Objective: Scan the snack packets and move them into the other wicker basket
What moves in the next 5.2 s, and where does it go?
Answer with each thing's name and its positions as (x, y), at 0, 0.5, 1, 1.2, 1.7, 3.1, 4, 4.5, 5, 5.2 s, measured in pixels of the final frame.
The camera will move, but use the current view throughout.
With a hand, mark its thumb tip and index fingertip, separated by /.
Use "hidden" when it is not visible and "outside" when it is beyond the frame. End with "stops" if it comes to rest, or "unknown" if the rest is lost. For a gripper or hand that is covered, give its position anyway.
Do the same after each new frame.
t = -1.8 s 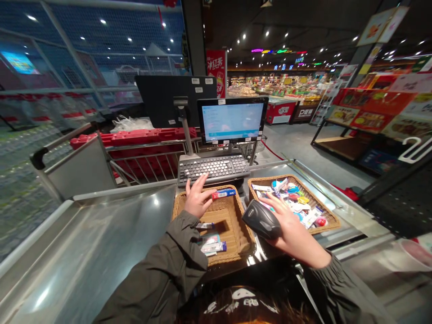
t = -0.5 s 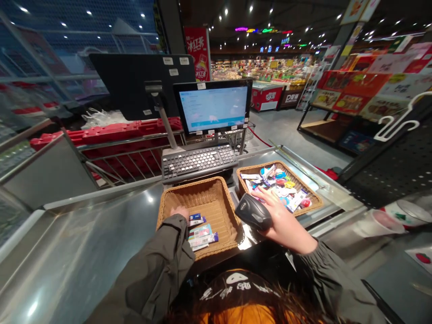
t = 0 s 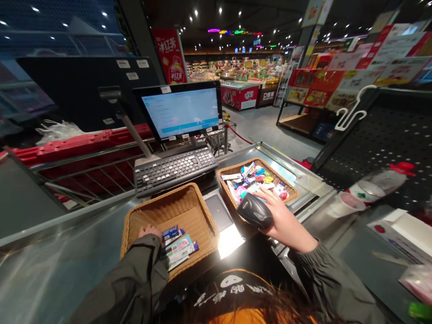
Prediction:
black barcode scanner: (255, 212) (275, 202) (280, 200) (282, 198) (277, 195) (276, 188) (275, 192) (244, 198) (199, 213) (186, 222)
green and pink candy pack: hidden (251, 190) (251, 190) (251, 190) (249, 192) (249, 171) (243, 172) (211, 189) (170, 215) (161, 222)
left hand: (162, 244)/(160, 241) (223, 206)/(222, 200) (252, 205)/(246, 194) (249, 201)/(244, 195) (245, 202)/(242, 199) (240, 178)/(239, 170) (235, 179)/(234, 170) (202, 198)/(201, 188) (162, 227)/(161, 217) (154, 231)/(153, 223)
right hand: (261, 222)/(250, 203) (281, 214)/(272, 195) (285, 210)/(277, 193) (287, 209)/(279, 192) (282, 205)/(274, 189) (280, 197)/(271, 180) (280, 202)/(269, 186) (251, 206)/(238, 192) (210, 222)/(194, 210) (197, 229)/(181, 217)

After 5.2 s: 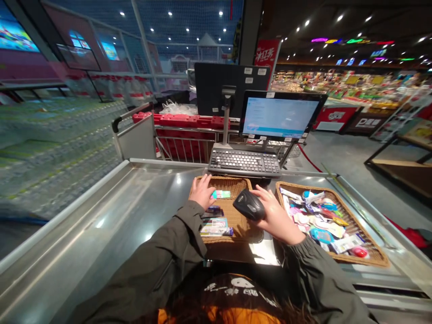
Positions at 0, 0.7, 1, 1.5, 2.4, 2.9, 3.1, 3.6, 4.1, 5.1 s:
black barcode scanner: (249, 205) (241, 203) (242, 204) (286, 215) (374, 237) (355, 232) (344, 230) (340, 230) (310, 213) (247, 208)
green and pink candy pack: (221, 194) (215, 201) stops
white and blue stick packet: hidden hidden hidden hidden (293, 189) (296, 192) (294, 192) (297, 192) (278, 175) (231, 181)
left hand: (214, 198)/(215, 193) (213, 195)/(215, 195) (214, 196)/(217, 196) (263, 205)/(266, 197) (321, 209)/(314, 206) (293, 200)/(290, 197) (289, 201)/(284, 201) (286, 192)/(286, 194) (261, 173)/(262, 178) (212, 182)/(216, 186)
right hand: (256, 217)/(246, 199) (249, 215)/(239, 198) (251, 216)/(240, 199) (293, 227)/(285, 205) (373, 248)/(374, 226) (355, 245)/(355, 221) (347, 243)/(344, 219) (341, 243)/(337, 219) (320, 224)/(310, 204) (257, 216)/(247, 201)

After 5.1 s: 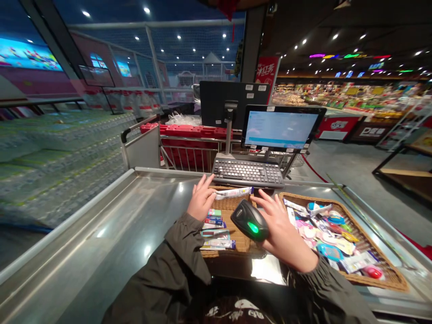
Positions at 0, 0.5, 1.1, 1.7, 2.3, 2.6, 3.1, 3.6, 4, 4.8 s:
black barcode scanner: (250, 221) (249, 218) (251, 220) (261, 220) (332, 233) (366, 244) (370, 241) (362, 238) (331, 226) (267, 218)
white and blue stick packet: (234, 193) (228, 194) (221, 210) stops
pink and cream snack packet: hidden hidden hidden hidden hidden hidden hidden (318, 222) (296, 195) (241, 194)
left hand: (214, 193)/(219, 197) (211, 194)/(215, 198) (213, 206)/(215, 208) (226, 208)/(228, 204) (278, 225)/(280, 220) (304, 236)/(303, 225) (312, 233)/(308, 228) (311, 223)/(306, 223) (282, 196)/(280, 200) (230, 196)/(230, 200)
right hand: (260, 230)/(250, 214) (257, 228)/(248, 211) (259, 230)/(252, 215) (269, 232)/(262, 213) (336, 248)/(332, 224) (366, 257)/(367, 234) (372, 256)/(368, 233) (363, 251)/(359, 230) (339, 238)/(332, 217) (276, 229)/(267, 214)

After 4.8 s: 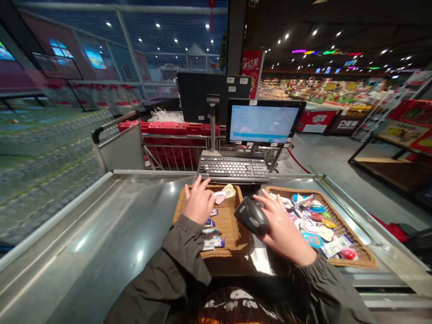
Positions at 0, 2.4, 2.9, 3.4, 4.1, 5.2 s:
black barcode scanner: (252, 216) (256, 208) (313, 215) (346, 223) (359, 232) (354, 232)
pink and cream snack packet: (224, 193) hidden hidden (219, 223) stops
left hand: (214, 196)/(215, 200) (235, 220)/(237, 216) (278, 218)/(278, 212) (311, 248)/(310, 233) (303, 230)/(304, 228) (303, 241)/(295, 229)
right hand: (260, 226)/(252, 211) (264, 222)/(257, 205) (315, 228)/(312, 207) (350, 238)/(345, 217) (362, 249)/(358, 224) (359, 249)/(352, 226)

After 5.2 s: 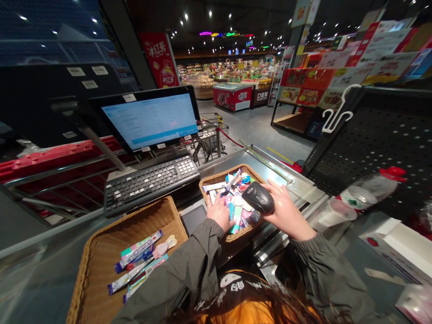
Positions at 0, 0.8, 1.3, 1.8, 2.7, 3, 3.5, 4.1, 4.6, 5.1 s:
black barcode scanner: (258, 198) (234, 211) (193, 232) (170, 248) (160, 256) (159, 253) (158, 252) (214, 226) (243, 214) (240, 208)
light blue candy pack: (231, 212) (207, 195) (168, 213) (140, 229) (144, 244) (150, 248) stops
left hand: (236, 221)/(228, 214) (197, 201)/(198, 198) (156, 222)/(159, 218) (123, 242)/(127, 237) (137, 251)/(138, 247) (145, 252)/(147, 247) (145, 254)/(149, 249) (202, 232)/(206, 223) (212, 210)/(212, 204) (212, 189)/(212, 187)
right hand: (263, 211)/(255, 193) (240, 221)/(229, 201) (204, 238)/(189, 222) (181, 255)/(165, 239) (170, 265)/(153, 253) (169, 263)/(154, 247) (168, 261)/(152, 245) (220, 239)/(210, 218) (248, 224)/(237, 205) (247, 217)/(236, 200)

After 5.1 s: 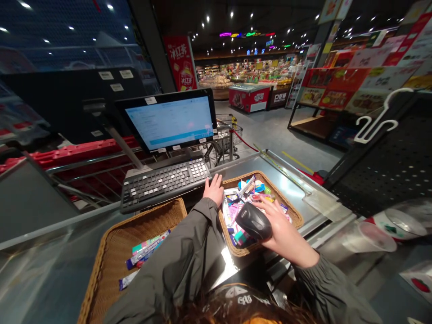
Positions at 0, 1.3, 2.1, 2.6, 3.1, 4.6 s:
black barcode scanner: (254, 221) (242, 227) (217, 234) (200, 232) (196, 232) (195, 236)
white and blue stick packet: (229, 192) (213, 211) (179, 206) (164, 208) (157, 210) hidden
left hand: (224, 195)/(223, 192) (200, 212)/(202, 213) (158, 216)/(164, 209) (143, 219)/(149, 211) (135, 222)/(142, 215) unknown
right hand: (261, 233)/(250, 212) (250, 240)/(238, 219) (225, 245)/(213, 225) (208, 243)/(195, 223) (204, 245)/(193, 224) (202, 250)/(192, 228)

